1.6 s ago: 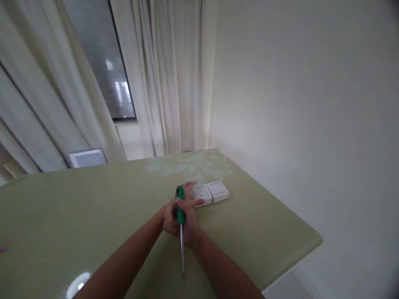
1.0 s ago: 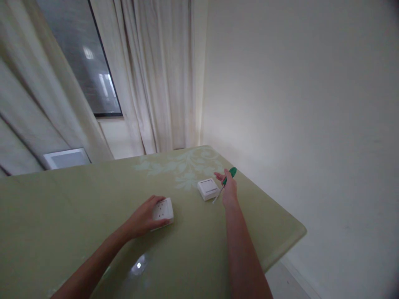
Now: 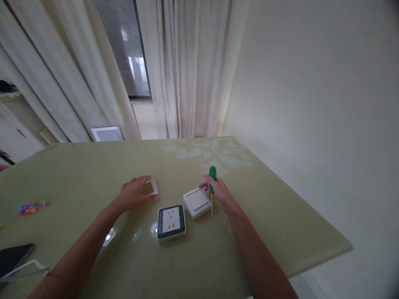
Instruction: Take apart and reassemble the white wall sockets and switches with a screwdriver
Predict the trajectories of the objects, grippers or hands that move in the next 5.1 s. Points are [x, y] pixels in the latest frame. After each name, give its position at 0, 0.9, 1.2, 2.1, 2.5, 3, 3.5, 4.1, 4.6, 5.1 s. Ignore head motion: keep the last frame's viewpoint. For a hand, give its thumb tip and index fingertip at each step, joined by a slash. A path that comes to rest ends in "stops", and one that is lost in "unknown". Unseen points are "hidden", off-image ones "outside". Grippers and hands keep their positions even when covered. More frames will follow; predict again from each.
green-handled screwdriver: [212, 185] [227, 180] [227, 178] [167, 180] [167, 179] [170, 177] [165, 189] [165, 185] [164, 190] [167, 192]
white and dark socket module: [171, 221] [171, 221] [171, 220] [160, 222] stops
white socket back box: [171, 227] [171, 227] [172, 226] [161, 225] stops
white switch cover frame: [197, 200] [191, 178] stops
left hand: [159, 192]/[154, 179] [193, 183]/[188, 173] [179, 219]/[181, 201] [167, 228]/[169, 206] stops
right hand: [203, 173]/[207, 187] [230, 167]/[225, 177] [230, 163]/[226, 172] [154, 171]/[166, 181] [152, 178]/[162, 187] [156, 179]/[166, 187] [160, 210]/[159, 192] [150, 192]/[163, 182] [158, 193]/[162, 192] [164, 192]/[167, 190]

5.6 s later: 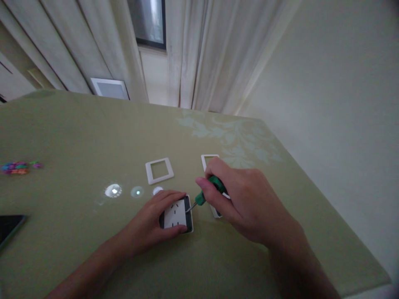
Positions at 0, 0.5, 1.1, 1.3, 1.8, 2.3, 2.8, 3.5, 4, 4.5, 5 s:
green-handled screwdriver: [205, 194] [201, 201] [203, 201] [204, 198] [205, 197] [199, 201] [200, 198] [202, 200] [199, 196] [193, 195] [195, 191]
white and dark socket module: [175, 214] [175, 214] [175, 214] [175, 214] [175, 214] [176, 215] [176, 215] [176, 223] [176, 225] [177, 223] [175, 222]
white socket back box: [176, 217] [176, 217] [176, 217] [177, 217] [177, 216] [177, 217] [177, 217] [176, 231] [177, 233] [177, 230] [175, 229]
left hand: [183, 225]/[186, 196] [182, 225]/[186, 196] [183, 225]/[187, 197] [183, 227]/[187, 197] [183, 225]/[186, 197] [183, 225]/[187, 197] [184, 227]/[187, 197] [194, 207]/[188, 207] [196, 210]/[189, 209] [194, 205]/[182, 208] [194, 205]/[186, 201]
right hand: [201, 186]/[209, 189] [199, 202]/[194, 194] [194, 201]/[199, 200] [196, 201]/[198, 191] [199, 200]/[203, 199] [196, 205]/[194, 197] [196, 198]/[186, 189] [184, 208]/[176, 185] [180, 206]/[172, 178] [179, 209]/[172, 181] [184, 203]/[181, 178]

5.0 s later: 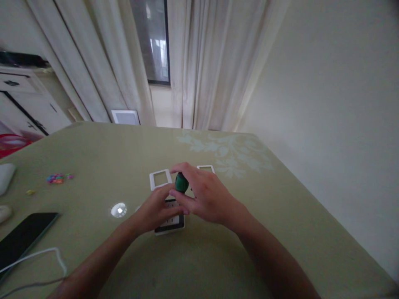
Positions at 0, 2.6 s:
right hand: [173, 192]/[170, 174] [160, 199]/[162, 204]

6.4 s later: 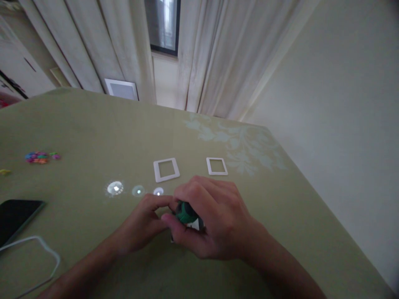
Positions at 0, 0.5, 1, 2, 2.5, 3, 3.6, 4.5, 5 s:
green-handled screwdriver: [185, 213] [186, 207] [187, 205] [189, 203] [226, 188] [229, 186] [233, 193] [210, 186] [203, 190]
white and dark socket module: [189, 225] [185, 222] [184, 222] [179, 224] [184, 218] [184, 219] [184, 232] [178, 218] [178, 215]
white socket back box: hidden hidden hidden [179, 230] [185, 221] [185, 223] [185, 235] [179, 222] [179, 219]
left hand: [177, 215]/[176, 223] [175, 214]/[175, 216] [176, 213]/[176, 218] [178, 213]/[176, 215] [181, 236]/[193, 202] [178, 234]/[194, 208] [178, 250]/[198, 219] [174, 235]/[189, 203] [174, 232]/[187, 202]
right hand: [166, 216]/[178, 209] [165, 216]/[178, 202] [167, 216]/[176, 198] [167, 214]/[175, 196] [216, 173]/[225, 166] [224, 167]/[235, 162] [231, 165]/[242, 163] [191, 180]/[196, 180] [190, 189]/[187, 182]

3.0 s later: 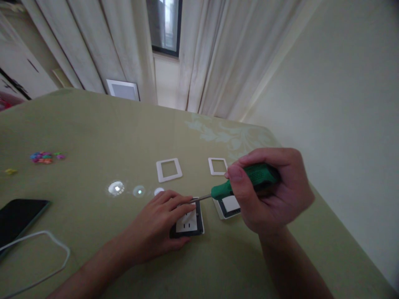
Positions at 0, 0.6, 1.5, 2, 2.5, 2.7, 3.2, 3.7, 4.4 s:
green-handled screwdriver: [234, 186] [239, 193] [216, 186] [209, 189] [208, 200] [210, 197] [211, 192] [227, 178] [214, 167]
white and dark socket module: [186, 219] [187, 231] [181, 218] [181, 215] [180, 215] [180, 214] [181, 213] [177, 199] [154, 178]
white socket back box: [188, 223] [188, 235] [183, 222] [182, 219] [181, 218] [182, 217] [183, 216] [180, 220] [180, 220]
left hand: [181, 234]/[197, 208] [181, 250]/[201, 218] [177, 234]/[192, 203] [177, 231]/[190, 202] [179, 229]/[190, 202] [177, 230]/[189, 201] [179, 228]/[192, 199] [179, 211]/[181, 181] [142, 174]/[155, 160]
right hand: [228, 168]/[240, 163] [236, 165]/[246, 163] [196, 180]/[201, 180] [195, 188]/[192, 182] [203, 200]/[201, 196] [207, 198]/[196, 182] [210, 193]/[208, 187] [238, 172]/[234, 164] [213, 174]/[219, 164]

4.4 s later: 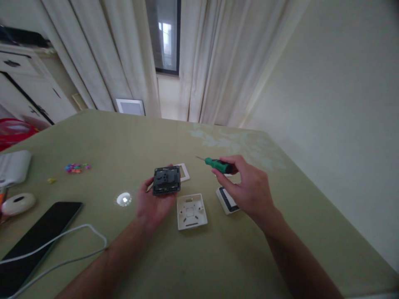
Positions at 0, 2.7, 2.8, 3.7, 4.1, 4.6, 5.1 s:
green-handled screwdriver: [216, 164] [220, 209] stops
white and dark socket module: [166, 180] [168, 182] [171, 178] [262, 191] [262, 191] [258, 190] [224, 211]
right hand: [216, 170]/[220, 162] [169, 199]/[176, 176] [171, 195]/[179, 171] [269, 203]/[264, 194] [268, 203]/[264, 195] [263, 201]/[262, 193] [221, 229]/[233, 208]

